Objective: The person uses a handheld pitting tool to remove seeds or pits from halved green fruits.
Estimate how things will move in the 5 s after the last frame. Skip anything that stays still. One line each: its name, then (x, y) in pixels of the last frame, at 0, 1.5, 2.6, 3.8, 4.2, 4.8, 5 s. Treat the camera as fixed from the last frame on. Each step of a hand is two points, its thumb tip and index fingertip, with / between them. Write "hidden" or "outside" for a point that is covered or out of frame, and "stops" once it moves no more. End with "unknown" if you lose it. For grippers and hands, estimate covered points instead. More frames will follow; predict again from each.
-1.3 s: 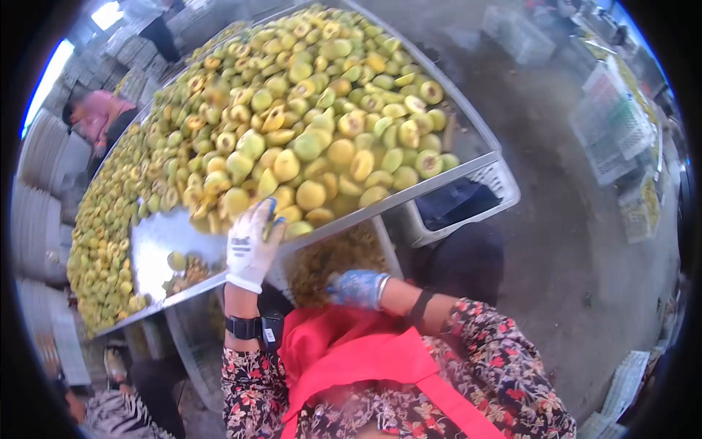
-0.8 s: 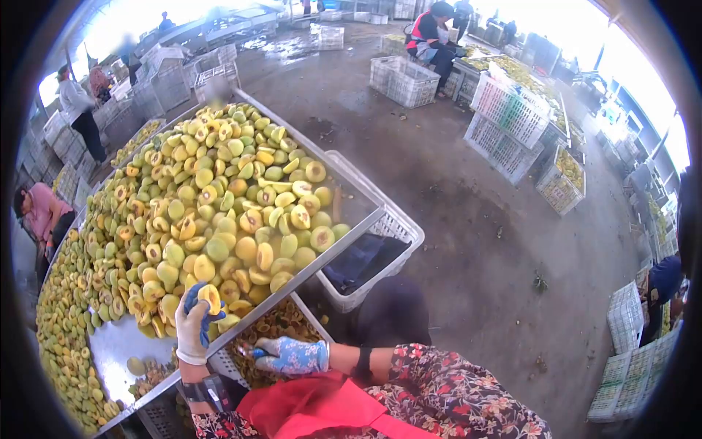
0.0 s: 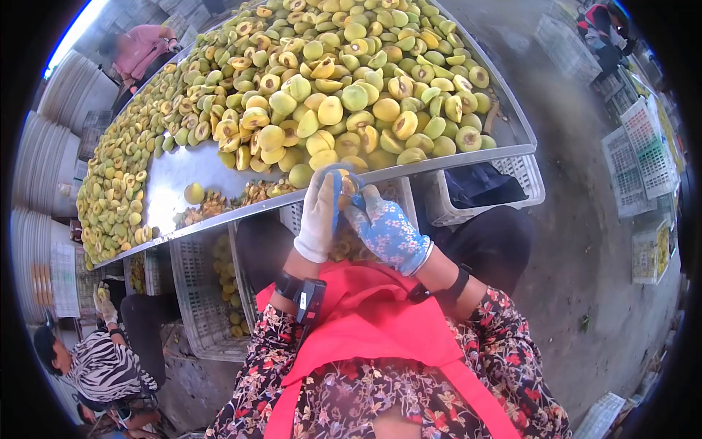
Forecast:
blue-handled pitting tool: (358, 200) (364, 200) (357, 229) (362, 179) (357, 185) (307, 215) (306, 219)
yellow-green fruit half: hidden (320, 117) (340, 189) (323, 168) (301, 202) (287, 209) (293, 210)
yellow fruit half with pit: hidden hidden (348, 189) (336, 168) (343, 192) (364, 161) (364, 161)
left hand: (330, 176)/(344, 165) (323, 124)/(315, 105) (324, 182)/(337, 169) (331, 190)/(314, 149) (302, 213)/(303, 175) (284, 202)/(286, 183) (276, 198)/(290, 187)
right hand: (348, 212)/(357, 199) (360, 213)/(355, 209) (341, 217)/(340, 233) (341, 187)/(349, 166) (334, 196)/(336, 180) (306, 225)/(311, 205) (303, 231)/(310, 211)

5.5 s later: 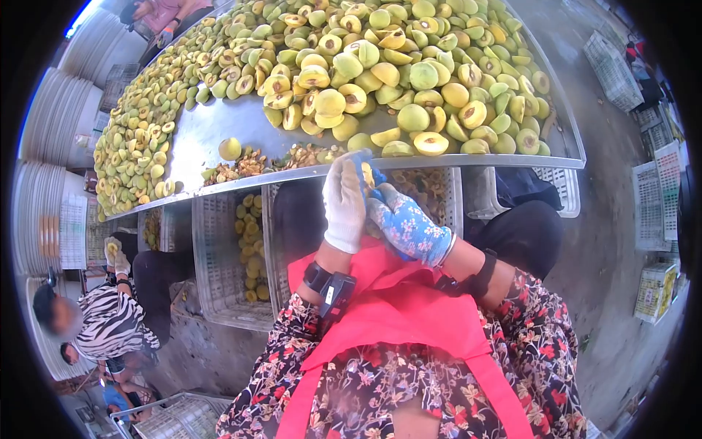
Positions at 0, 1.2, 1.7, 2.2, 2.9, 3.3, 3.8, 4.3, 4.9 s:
blue-handled pitting tool: (376, 195) (390, 194) (395, 205) (393, 222) (407, 228) (419, 215) (439, 195) (444, 178) (414, 215)
yellow-green fruit half: (367, 176) (386, 172) (388, 176) (364, 178) hidden hidden hidden hidden hidden
yellow-green fruit half: hidden hidden hidden hidden hidden hidden (429, 122) (395, 200) (398, 198)
left hand: (344, 161)/(360, 154) (371, 157)/(381, 149) (369, 156)/(389, 154) (336, 155)/(365, 154) (475, 101)/(468, 75) (521, 121)/(519, 101) (434, 123)/(434, 105) (397, 188)/(403, 176) (368, 169)/(400, 170)
right hand: (367, 203)/(369, 193) (382, 195)/(381, 195) (380, 199)/(380, 214) (377, 201)/(371, 217) (411, 239)/(409, 235) (410, 240)/(407, 235) (431, 205)/(425, 195) (437, 198)/(433, 183) (407, 229)/(420, 213)

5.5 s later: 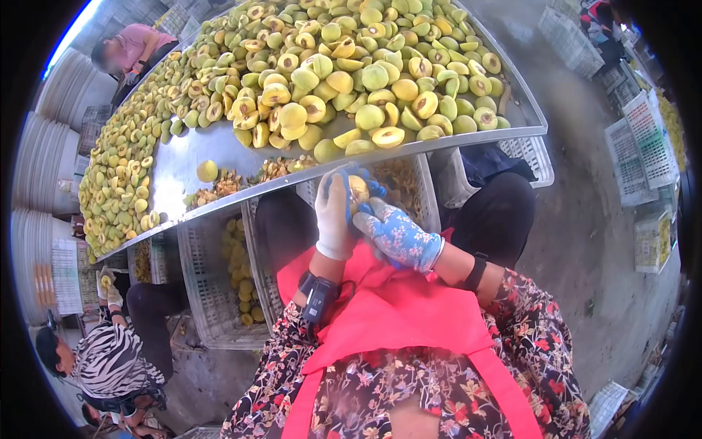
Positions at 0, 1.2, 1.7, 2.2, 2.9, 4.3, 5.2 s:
blue-handled pitting tool: (367, 210) (384, 224) (376, 214) (375, 220) (367, 183) (374, 215) (380, 210)
yellow-green fruit half: hidden hidden hidden (344, 106) (320, 164) (353, 190) (333, 187)
left hand: (331, 174)/(352, 167) (218, 195)/(194, 190) (343, 80)/(331, 58) (341, 128)/(343, 101) (290, 145)/(333, 146) (336, 179)/(357, 168) (307, 176)/(337, 169)
right hand: (356, 217)/(360, 216) (383, 228)/(386, 215) (374, 222)/(374, 205) (372, 228)/(371, 205) (360, 201)/(365, 185) (357, 211)/(357, 217) (374, 199)/(365, 213)

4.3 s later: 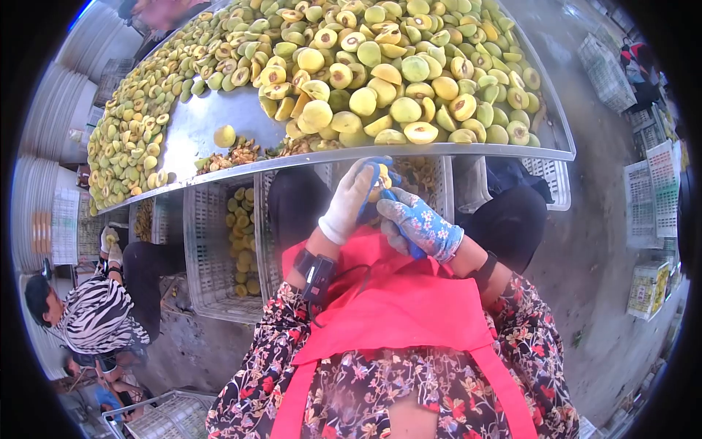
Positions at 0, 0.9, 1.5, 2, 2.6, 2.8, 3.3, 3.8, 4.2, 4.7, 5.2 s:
blue-handled pitting tool: (397, 212) (405, 208) (357, 171) (401, 175) (419, 129) (418, 117) (410, 130) (403, 139) (400, 146) (395, 160) (394, 166)
yellow-green fruit half: (380, 181) (358, 175) (346, 188) (244, 192) hidden hidden hidden hidden hidden hidden hidden
yellow-green fruit half: hidden hidden hidden hidden (365, 43) (366, 80) (384, 123) (388, 130) (388, 136) (381, 151) (384, 149)
left hand: (365, 168)/(386, 160) (334, 158)/(364, 156) (323, 157)/(359, 164) (245, 179)/(233, 171) (377, 46)/(370, 36) (356, 58)/(376, 63) (387, 128)/(388, 101) (373, 104)/(388, 105) (374, 113)/(391, 111) (373, 129)/(382, 129) (370, 129)/(385, 134)
right hand: (381, 205)/(379, 210) (401, 195)/(390, 208) (353, 183)/(363, 163) (400, 189)/(405, 178) (417, 139)/(411, 145) (414, 129)/(412, 126) (400, 141)/(414, 129) (394, 149)/(405, 137) (389, 157)/(395, 147) (385, 172)/(386, 169) (385, 175)/(383, 166)

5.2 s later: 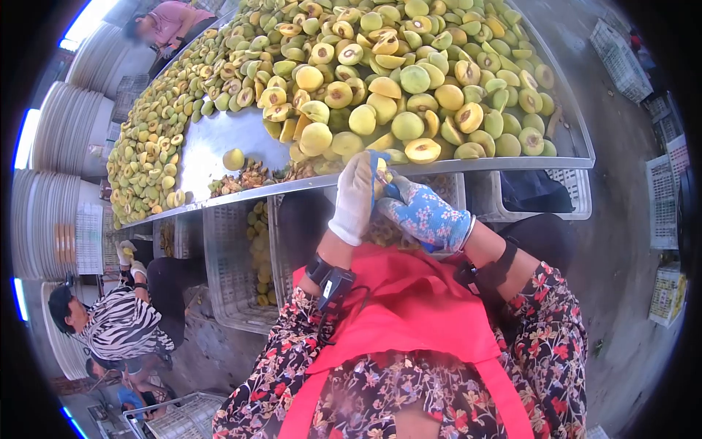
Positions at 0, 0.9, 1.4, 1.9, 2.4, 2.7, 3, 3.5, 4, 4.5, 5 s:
blue-handled pitting tool: (392, 192) (392, 204) (419, 224) (412, 195) (394, 177) (390, 180) (391, 182) (383, 193) (400, 217) (396, 224) (394, 219)
yellow-green fruit half: hidden hidden hidden (312, 104) (364, 160) (364, 161) (371, 166) (370, 178) (368, 175) (377, 179) (256, 205)
left hand: (365, 155)/(384, 156) (349, 153)/(375, 141) (273, 174)/(246, 154) (321, 98)/(319, 99) (334, 148)/(354, 140) (324, 146)/(361, 130) (373, 169)/(357, 139) (357, 161)/(373, 148) (361, 164)/(372, 147) (359, 168)/(377, 151) (261, 194)/(258, 185)
right hand: (381, 203)/(382, 191) (374, 198)/(373, 203) (415, 238)/(417, 225) (408, 210)/(414, 197) (381, 197)/(393, 161) (384, 197)/(393, 181) (377, 199)/(389, 181) (371, 204)/(380, 191) (376, 203)/(377, 208) (380, 203)/(373, 221) (393, 234)/(395, 217)

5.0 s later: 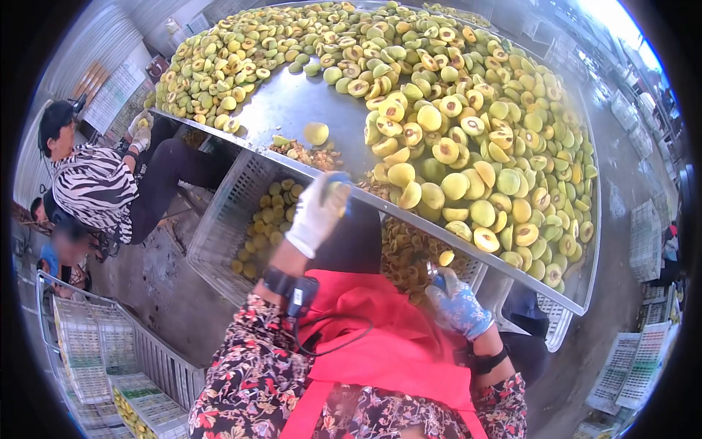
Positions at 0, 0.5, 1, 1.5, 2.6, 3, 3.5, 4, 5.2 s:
blue-handled pitting tool: (437, 279) (429, 281) (447, 238) (446, 246) (460, 290) (437, 294) (595, 237) (564, 197) (557, 225)
yellow-green fruit half: hidden (397, 152) (422, 204) (439, 233) (445, 231) hidden hidden hidden hidden
left hand: (349, 188)/(347, 178) (401, 142)/(380, 126) (424, 196)/(430, 178) (438, 205)/(453, 210) (436, 203)/(450, 203) (298, 182)/(286, 165) (455, 202)/(460, 163) (436, 200)/(440, 169) (424, 185)/(425, 169)
right hand: (431, 290)/(436, 277) (423, 291)/(429, 282) (434, 251)/(444, 236) (434, 254)/(448, 245) (459, 264)/(441, 277) (429, 301)/(435, 283) (586, 240)/(590, 231) (556, 201)/(558, 192) (552, 214)/(558, 213)

